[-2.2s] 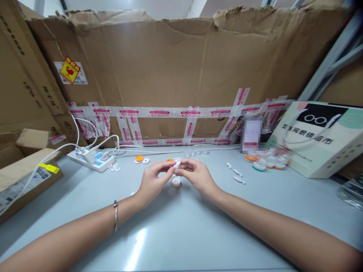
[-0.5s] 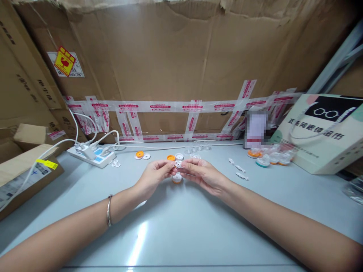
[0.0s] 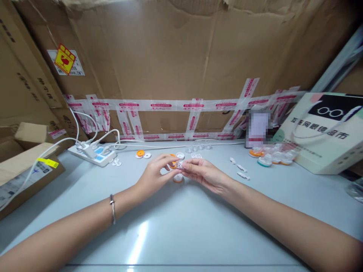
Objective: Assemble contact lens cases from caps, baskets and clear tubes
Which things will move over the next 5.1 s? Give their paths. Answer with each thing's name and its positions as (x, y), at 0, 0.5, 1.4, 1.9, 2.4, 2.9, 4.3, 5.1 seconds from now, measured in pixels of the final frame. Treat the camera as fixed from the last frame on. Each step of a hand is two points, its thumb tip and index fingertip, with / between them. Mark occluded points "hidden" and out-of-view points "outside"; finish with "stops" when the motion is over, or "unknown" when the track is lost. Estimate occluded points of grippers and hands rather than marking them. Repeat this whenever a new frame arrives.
small white basket cover: hidden hidden hidden hidden hidden (202, 159) (186, 161) (183, 165)
left hand: (179, 171)/(182, 160) (177, 173)/(183, 167) (179, 174)/(181, 166) (174, 171)/(179, 170) (177, 174)/(178, 174) (173, 168)/(174, 170) (175, 168)/(175, 170) (175, 169)/(176, 172)
right hand: (182, 165)/(182, 166) (181, 165)/(178, 163) (181, 166)/(182, 165) (181, 165)/(182, 163) (182, 160)/(182, 170) (202, 160)/(206, 159) (188, 161)/(186, 157) (181, 169)/(181, 163)

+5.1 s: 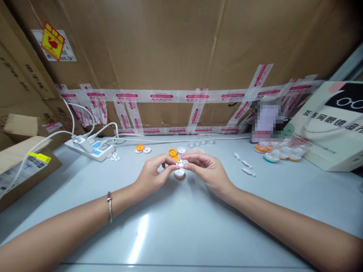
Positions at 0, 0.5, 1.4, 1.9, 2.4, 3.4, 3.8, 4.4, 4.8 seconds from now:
white lens basket holder: (180, 164) (180, 167) (180, 165) (179, 166) (180, 168) (179, 169) (180, 169) (183, 158) (179, 153)
orange cap with white insert: (179, 173) (179, 173) (179, 170) (179, 171) (180, 172) (180, 173) (180, 173) (179, 164) (176, 159)
left hand: (176, 166)/(177, 169) (176, 167)/(176, 171) (182, 174)/(181, 168) (183, 174)/(182, 168) (183, 176)/(182, 167) (183, 177)/(183, 167) (183, 177)/(184, 167) (184, 169)/(180, 159) (180, 162)/(176, 154)
right hand: (183, 165)/(182, 159) (182, 170)/(184, 164) (183, 165)/(180, 162) (182, 165)/(177, 163) (183, 167)/(177, 165) (184, 171)/(177, 174) (184, 170)/(179, 174) (187, 157)/(185, 152) (208, 141)/(210, 134)

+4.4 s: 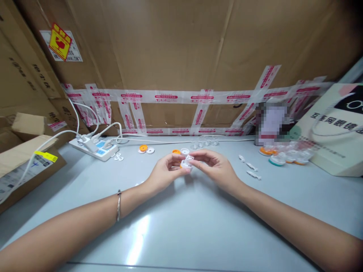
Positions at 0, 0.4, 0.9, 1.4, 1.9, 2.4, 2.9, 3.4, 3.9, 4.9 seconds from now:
orange cap with white insert: (185, 165) (181, 160) (183, 162) (185, 162) (185, 164) (185, 164) (184, 167) (182, 168) (183, 169) (254, 150)
clear plastic tube: (216, 144) (217, 141) (209, 132) (193, 152) (192, 155) (193, 156) (189, 158) (187, 160) (188, 161) (256, 143)
left hand: (189, 170)/(185, 160) (186, 163)/(181, 155) (188, 165)/(182, 156) (189, 167)/(184, 157) (190, 168)/(183, 160) (190, 169)/(183, 162) (191, 171)/(180, 166) (189, 170)/(179, 164) (192, 175)/(181, 162) (166, 144)/(165, 143)
right hand: (192, 158)/(191, 153) (212, 143)/(214, 135) (211, 135)/(213, 126) (192, 156)/(193, 147) (192, 160)/(190, 150) (192, 163)/(194, 155) (190, 159)/(193, 157) (187, 164)/(194, 159) (187, 162)/(193, 157) (250, 145)/(251, 141)

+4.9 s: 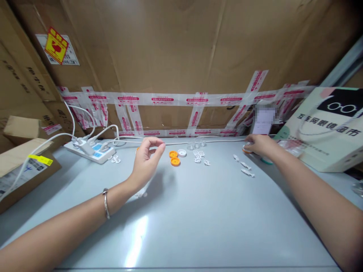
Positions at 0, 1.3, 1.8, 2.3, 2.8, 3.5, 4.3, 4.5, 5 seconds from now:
orange cap: hidden (183, 177) (183, 177) (183, 175) (197, 158) (184, 173) stops
small white center gear: hidden hidden hidden (131, 155) (187, 169) (153, 157) hidden hidden hidden
left hand: (163, 145)/(163, 144) (187, 184)/(189, 172) (118, 159)/(120, 158) (129, 156)/(131, 160) (182, 173)/(184, 178) (153, 159)/(154, 159) (126, 172)/(127, 174) stops
right hand: (244, 145)/(245, 141) (210, 146)/(204, 145) (197, 163)/(195, 164) (184, 181)/(181, 173) (196, 161)/(194, 157) (185, 177)/(181, 172) stops

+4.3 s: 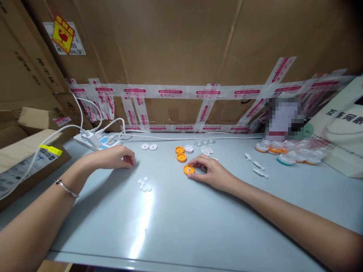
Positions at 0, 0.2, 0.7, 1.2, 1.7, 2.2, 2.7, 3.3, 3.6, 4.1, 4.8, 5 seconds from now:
small white center gear: hidden hidden hidden (175, 170) (179, 169) (183, 169) (186, 169) hidden hidden hidden (185, 170) (185, 170)
left hand: (131, 165)/(132, 167) (131, 168)/(132, 169) (131, 165)/(131, 169) (174, 170)/(174, 173) (186, 170)/(187, 172) (185, 173)/(187, 176) (180, 173)/(187, 172) (180, 173)/(187, 172) (180, 173)/(187, 173) (178, 174)/(185, 173) (149, 178)/(146, 178) (147, 177)/(146, 178)
right hand: (189, 175)/(188, 168) (189, 176)/(187, 167) (189, 174)/(188, 167) (187, 176)/(185, 169) (188, 176)/(185, 168) (188, 177)/(185, 171) (188, 175)/(181, 167) (188, 174)/(183, 171) (188, 175)/(184, 174) (188, 174)/(183, 173) (187, 177)/(185, 169) (188, 177)/(185, 168)

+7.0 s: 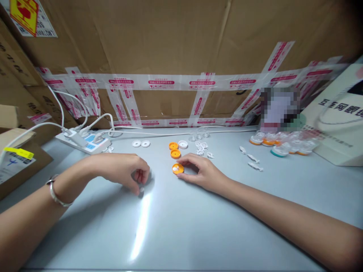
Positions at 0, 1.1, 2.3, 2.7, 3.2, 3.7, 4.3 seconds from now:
small white gear: (141, 192) (180, 166) (178, 169) (178, 169) (179, 169) (180, 170) (181, 171)
left hand: (138, 191)/(142, 187) (177, 167)/(179, 167) (173, 173)/(178, 174) (173, 172)/(178, 174) (172, 172)/(177, 171) (175, 174)/(177, 172) (176, 176)/(179, 172)
right hand: (180, 175)/(177, 166) (186, 168)/(177, 167) (185, 171)/(179, 171) (187, 172)/(179, 172) (187, 172)/(179, 172) (182, 175)/(179, 168) (183, 178)/(178, 168)

